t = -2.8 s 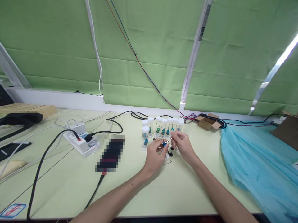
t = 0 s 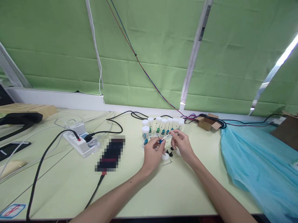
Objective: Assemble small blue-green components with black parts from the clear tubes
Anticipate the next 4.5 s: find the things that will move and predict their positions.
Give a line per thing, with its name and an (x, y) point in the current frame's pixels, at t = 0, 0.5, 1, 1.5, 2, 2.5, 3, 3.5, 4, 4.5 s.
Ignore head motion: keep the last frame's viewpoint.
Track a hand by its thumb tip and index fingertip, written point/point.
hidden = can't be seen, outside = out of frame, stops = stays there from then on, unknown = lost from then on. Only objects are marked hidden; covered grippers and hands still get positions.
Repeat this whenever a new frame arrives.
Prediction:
small silver wrench: (166, 136) (167, 138) (169, 140) (170, 142) (167, 138) stops
right hand: (172, 132)/(170, 135) (171, 132)/(171, 138) (171, 132)/(176, 141) (170, 134)/(178, 142) (171, 131)/(171, 136) (170, 133)/(172, 139) (170, 133)/(174, 142) (171, 133)/(175, 142) (172, 133)/(168, 135) (172, 133)/(171, 138)

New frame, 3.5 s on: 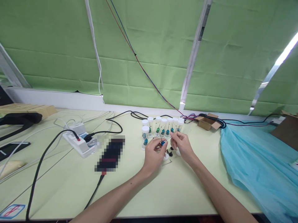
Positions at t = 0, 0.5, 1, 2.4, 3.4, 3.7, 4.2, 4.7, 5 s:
small silver wrench: (168, 139) (166, 136) (167, 138) (169, 141) (169, 143) (169, 143) (169, 141) (174, 142) hidden
right hand: (171, 132)/(175, 142) (172, 133)/(168, 135) (172, 133)/(171, 137) (172, 131)/(175, 142) (171, 132)/(175, 143) (171, 132)/(175, 143) (171, 131)/(175, 143) (174, 130)/(177, 140) (168, 136)/(169, 141)

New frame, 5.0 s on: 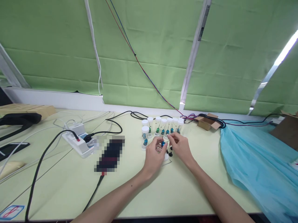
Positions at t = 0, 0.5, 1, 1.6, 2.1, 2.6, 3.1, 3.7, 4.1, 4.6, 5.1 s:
left hand: (167, 144)/(165, 142) (165, 144)/(166, 143) (164, 142)/(165, 140) (164, 142)/(166, 139) (164, 142)/(166, 141) (163, 141)/(165, 141) (166, 145)/(166, 141) (164, 149)/(166, 141) (165, 148)/(166, 140) (165, 147)/(165, 139) (164, 144)/(163, 136)
right hand: (168, 136)/(169, 141) (167, 145)/(164, 148) (165, 145)/(164, 149) (166, 145)/(163, 146) (170, 142)/(167, 142) (169, 149)/(168, 150) (169, 144)/(165, 145) (169, 145)/(167, 142) (166, 142)/(166, 141) (165, 141)/(166, 139) (164, 142)/(167, 139)

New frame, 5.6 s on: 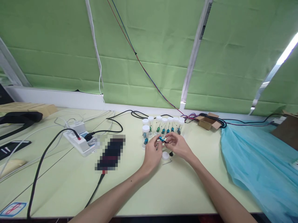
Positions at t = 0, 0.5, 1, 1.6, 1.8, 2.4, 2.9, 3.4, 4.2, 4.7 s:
blue-green component with black stem: (162, 139) (162, 140) (162, 138) (163, 134) (164, 134) (163, 138) (162, 138) (162, 140) stops
small silver wrench: (164, 139) (164, 139) hidden hidden hidden hidden hidden hidden (157, 140) (156, 140)
left hand: (163, 141)/(162, 134) (163, 142)/(164, 136) (164, 141)/(164, 134) (164, 139)/(163, 132) (164, 138)/(160, 136) (160, 134)/(161, 135) (160, 134)/(161, 141) (162, 135)/(165, 145) stops
right hand: (166, 145)/(165, 139) (165, 145)/(165, 138) (165, 142)/(166, 136) (167, 137)/(168, 133) (168, 136)/(168, 134) (167, 137)/(166, 137) (167, 137)/(165, 135) (166, 138)/(165, 138) stops

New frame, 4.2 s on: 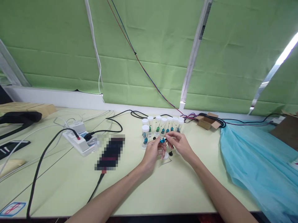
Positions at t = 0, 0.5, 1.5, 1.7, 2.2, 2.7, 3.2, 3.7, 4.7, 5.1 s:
right hand: (166, 136)/(166, 138) (165, 138)/(164, 138) (165, 139)/(164, 137) (165, 138)/(165, 138) (166, 135)/(166, 142) (167, 135)/(167, 138) (165, 136)/(168, 141) (167, 134)/(170, 146) (165, 137)/(168, 142) (167, 134)/(171, 147)

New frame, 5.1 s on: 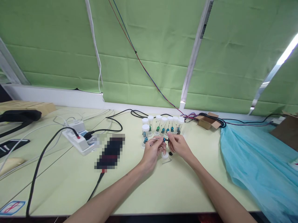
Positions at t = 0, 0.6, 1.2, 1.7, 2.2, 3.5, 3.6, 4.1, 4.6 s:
right hand: (168, 133)/(171, 146) (168, 133)/(170, 145) (166, 135)/(170, 145) (169, 132)/(170, 145) (164, 140)/(167, 139) (165, 138)/(167, 140) (165, 138)/(167, 141) (168, 133)/(172, 148) (165, 137)/(167, 140)

